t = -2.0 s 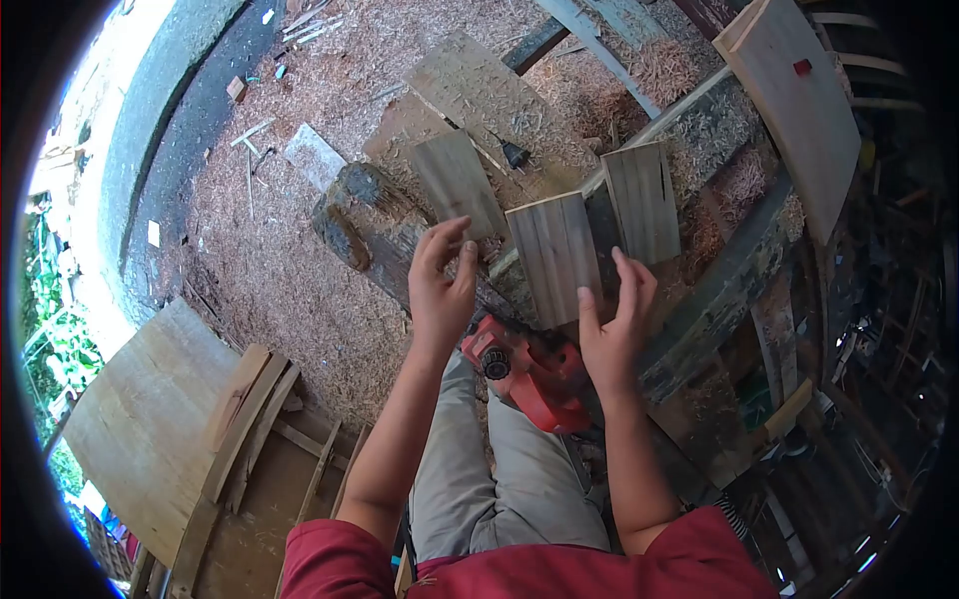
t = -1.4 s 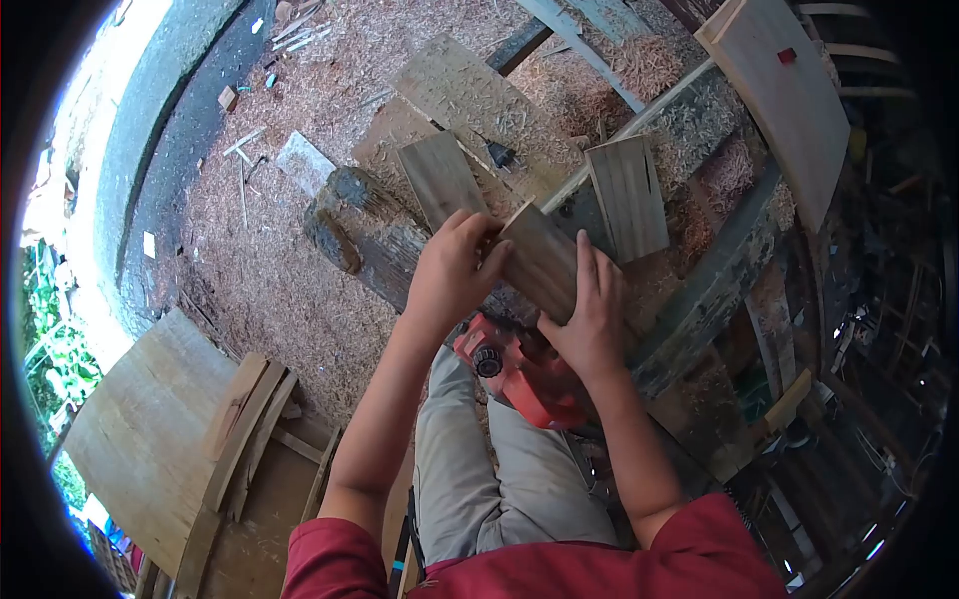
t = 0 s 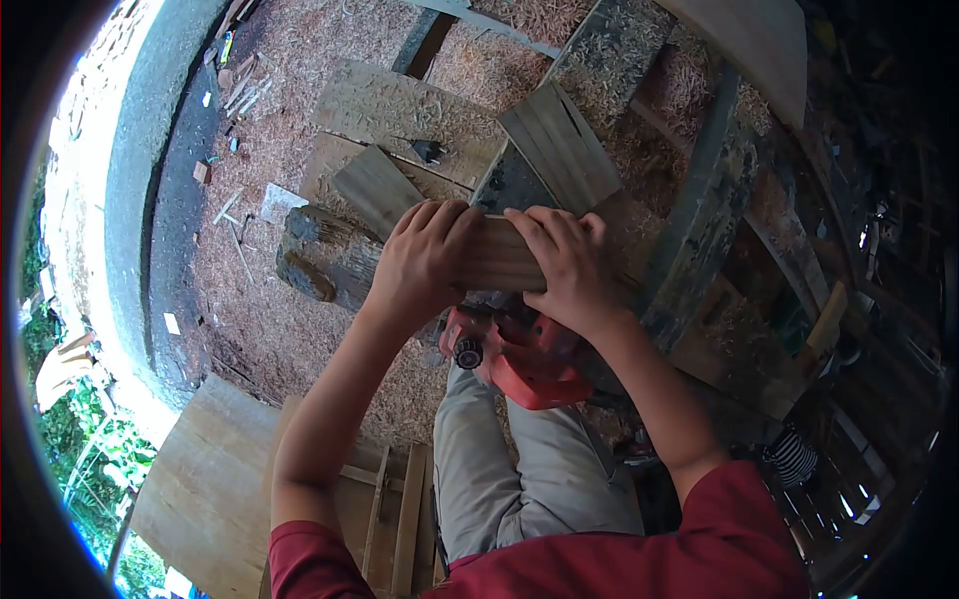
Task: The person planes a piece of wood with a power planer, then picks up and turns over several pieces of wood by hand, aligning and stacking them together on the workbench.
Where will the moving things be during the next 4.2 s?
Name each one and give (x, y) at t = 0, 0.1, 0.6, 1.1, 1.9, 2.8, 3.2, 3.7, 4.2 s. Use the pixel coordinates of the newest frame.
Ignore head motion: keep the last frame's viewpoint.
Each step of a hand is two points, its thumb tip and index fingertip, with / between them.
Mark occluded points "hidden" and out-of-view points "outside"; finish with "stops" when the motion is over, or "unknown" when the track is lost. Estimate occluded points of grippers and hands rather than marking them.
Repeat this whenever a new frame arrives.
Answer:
short wooden board with a crack: (560, 147) (560, 147) (560, 147) (560, 147) (560, 147) (564, 157) (560, 158) (553, 166) (552, 167)
left hand: (460, 278)/(479, 212) (456, 273)/(478, 211) (453, 276)/(478, 216) (454, 276)/(476, 220) (457, 282)/(475, 214) (503, 161)/(584, 91) (502, 163)/(561, 89) (500, 176)/(546, 101) (504, 176)/(549, 101)
right hand: (529, 290)/(513, 211) (528, 288)/(512, 211) (542, 287)/(529, 214) (551, 291)/(563, 222) (531, 273)/(574, 219) (576, 217)/(652, 145) (586, 213)/(638, 144) (585, 214)/(617, 141) (582, 216)/(610, 140)

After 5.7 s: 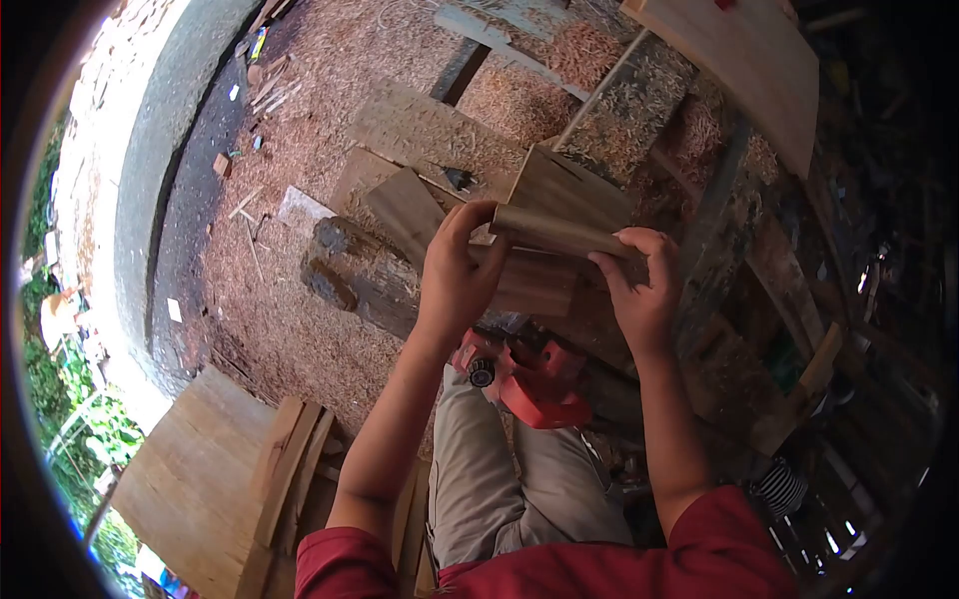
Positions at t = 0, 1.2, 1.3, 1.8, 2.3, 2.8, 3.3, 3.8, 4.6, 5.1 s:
red power planer: (523, 379) (523, 379) (523, 379) (523, 379) (523, 379) (523, 379) (523, 379) (502, 372) (514, 366) (518, 364)
short striped wooden board: (560, 234) (353, 363) (355, 352) (383, 358) (366, 355) (383, 361) (363, 339) (376, 351) (383, 336) (391, 338)
left hand: (508, 232)/(495, 206) (325, 381)/(333, 353) (339, 367)/(349, 343) (360, 356)/(384, 339) (346, 377)/(350, 360) (367, 390)/(372, 371) (381, 373)/(372, 365) (406, 363)/(398, 379) (412, 342)/(358, 337) (421, 343)/(367, 338)
right hand: (591, 258)/(626, 226) (399, 397)/(397, 374) (393, 390)/(391, 371) (404, 377)/(392, 357) (419, 370)/(422, 353) (397, 335)/(397, 305) (438, 361)/(432, 332) (497, 417)/(507, 386) (522, 419)/(528, 402) (524, 416)/(530, 401)

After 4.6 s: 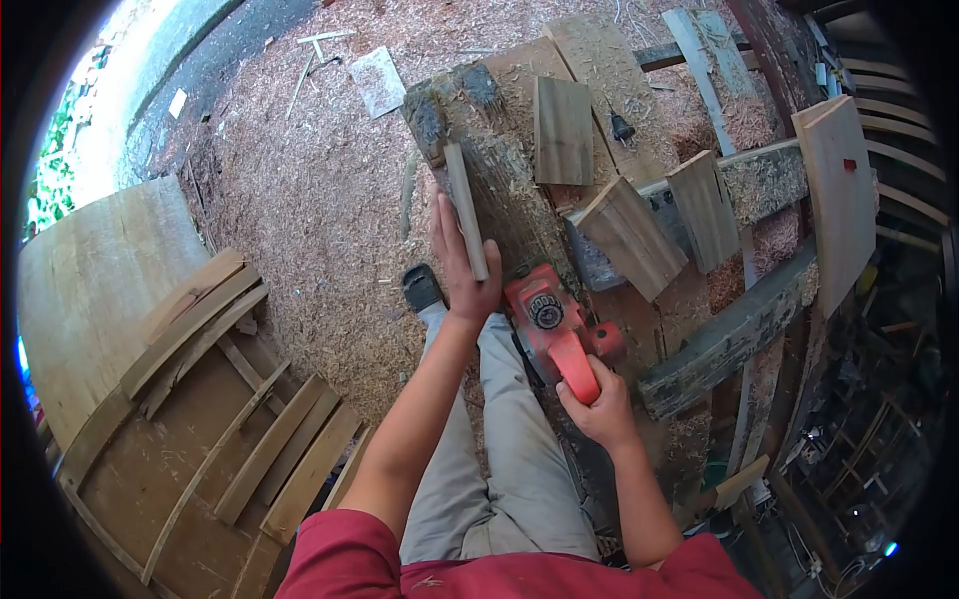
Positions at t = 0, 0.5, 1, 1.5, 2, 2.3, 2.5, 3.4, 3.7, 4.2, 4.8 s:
red power planer: (557, 329) (554, 330) (551, 334) (493, 347) (433, 265) (436, 247) (434, 237) (359, 122) (315, 75) (441, 230) (523, 298)
short striped wooden board: (466, 213) (468, 221) (468, 222) (476, 223) (471, 202) (476, 197) (474, 193) (479, 219) (481, 228) (485, 223) (406, 203)
left hand: (492, 240)/(439, 195) (494, 248)/(443, 204) (502, 251)/(441, 198) (502, 248)/(441, 196) (483, 233)/(443, 197) (479, 237)/(449, 198) (477, 239)/(449, 198) (510, 259)/(480, 217) (496, 245)/(450, 204) (493, 241)/(446, 200) (390, 241)/(389, 222)
right hand: (560, 385)/(572, 370) (561, 384)/(571, 371) (563, 388)/(572, 380) (562, 417)/(557, 418) (514, 349)/(517, 363) (505, 336)/(513, 354) (504, 325)/(514, 346) (443, 208)/(456, 231) (453, 100)/(454, 138) (548, 306)/(545, 310) (589, 370)/(574, 367)

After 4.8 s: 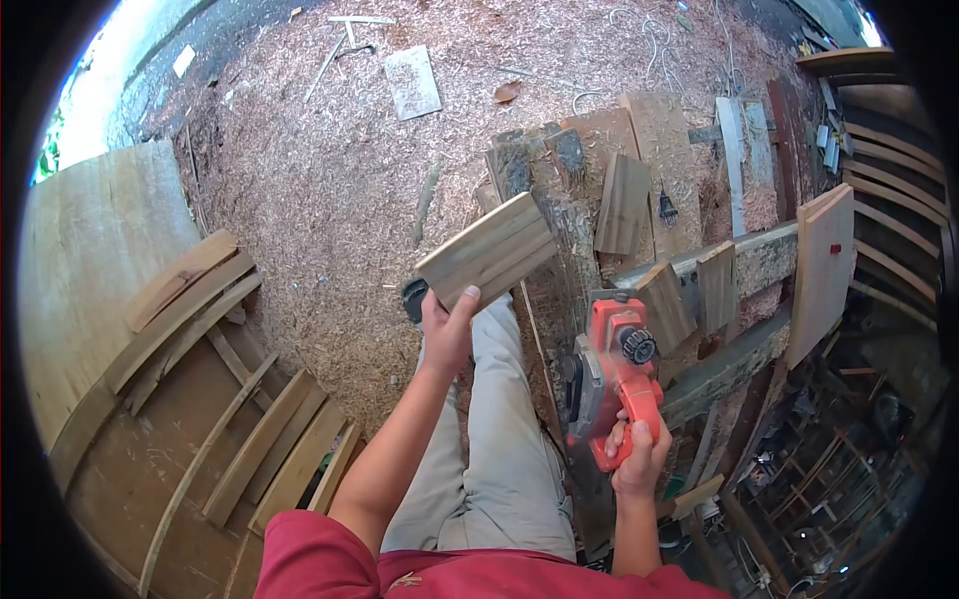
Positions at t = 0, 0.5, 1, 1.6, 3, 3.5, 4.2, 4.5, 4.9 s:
red power planer: (616, 374) (600, 387) (600, 380) (597, 380) (619, 386) (613, 396) (587, 388) (590, 378) (589, 359)
short striped wooden board: (487, 255) (495, 261) (497, 264) (493, 268) (521, 281) (542, 278) (540, 275) (541, 271) (540, 263)
left hand: (471, 290)/(464, 267) (464, 287)/(462, 261) (467, 289)/(464, 263) (453, 284)/(458, 269) (546, 316)/(519, 275) (556, 300)/(520, 261) stops
right hand: (639, 419)/(621, 414) (624, 430)/(607, 424) (622, 427)/(606, 421) (618, 425)/(604, 419) (638, 434)/(622, 426) (632, 453)/(617, 455) (607, 448)/(600, 446) (605, 441)/(598, 436) (603, 422)/(596, 419)

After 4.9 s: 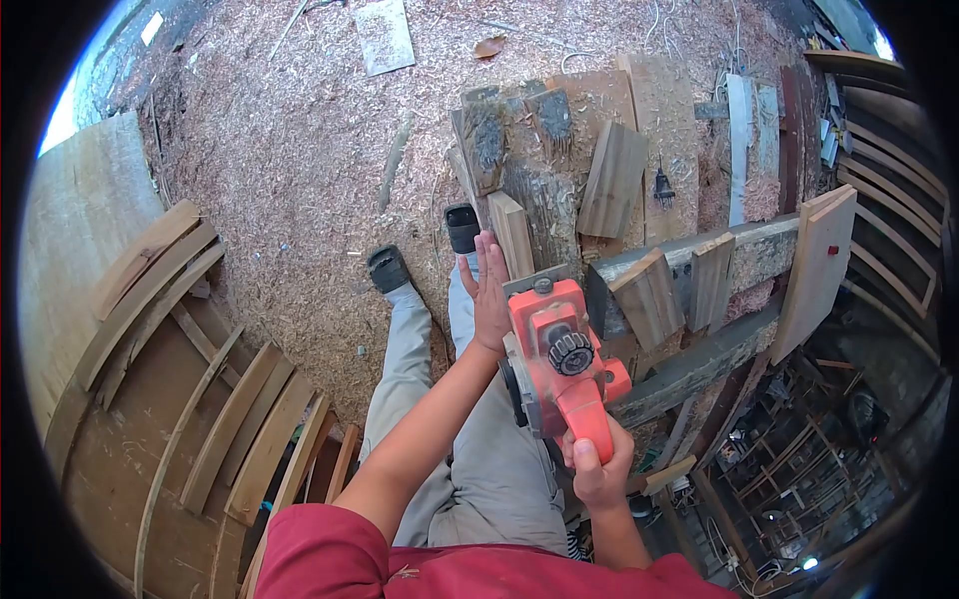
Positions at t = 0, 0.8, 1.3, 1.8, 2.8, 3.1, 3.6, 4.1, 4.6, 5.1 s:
red power planer: (563, 364) (557, 319) (554, 293) (549, 258) (599, 283) (601, 362) (559, 353) (570, 358) stops
short striped wooden board: (512, 244) (516, 230) (516, 234) (523, 244) (539, 267) (475, 267) (422, 290) (474, 302) (495, 312) (499, 315)
left hand: (527, 280)/(488, 243) (528, 291)/(497, 251) (531, 297)/(506, 256) (538, 300)/(518, 258) (527, 289)/(498, 245) (478, 325)/(468, 278) (351, 301)/(368, 260) (389, 298)/(420, 257) (414, 303)/(441, 262) (419, 304)/(447, 265)
right hand: (575, 440)/(567, 430) (570, 400)/(564, 401) (569, 372)/(561, 380) (570, 341)/(559, 352) (666, 350)/(629, 337) (629, 428)/(605, 413) (566, 411)/(560, 401) (572, 404)/(563, 400) (572, 393)/(560, 395) (569, 393)/(560, 390)

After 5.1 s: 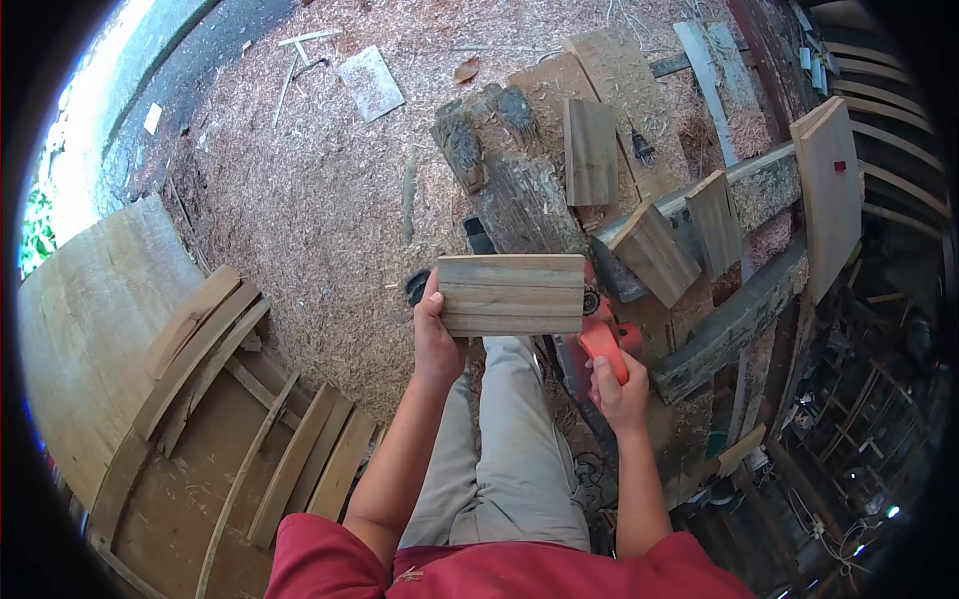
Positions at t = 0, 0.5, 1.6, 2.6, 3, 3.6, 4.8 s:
short wooden board with a crack: (715, 223) (715, 223) (715, 223) (720, 217) (669, 257) (533, 454) (605, 297)
short striped wooden board: (511, 295) (514, 290) (563, 211) (603, 154) stops
left hand: (432, 294)/(454, 258) (440, 295)/(457, 265) (555, 259)/(521, 236) (622, 186)/(613, 162) (622, 216)/(620, 200) (467, 462)/(465, 403) (548, 299)/(539, 289)
right hand: (596, 360)/(589, 361) (595, 359)/(588, 358) (605, 363)/(608, 355) (715, 250)/(742, 225) (703, 313)/(739, 271) (575, 498)/(587, 458) (699, 293)/(693, 274)

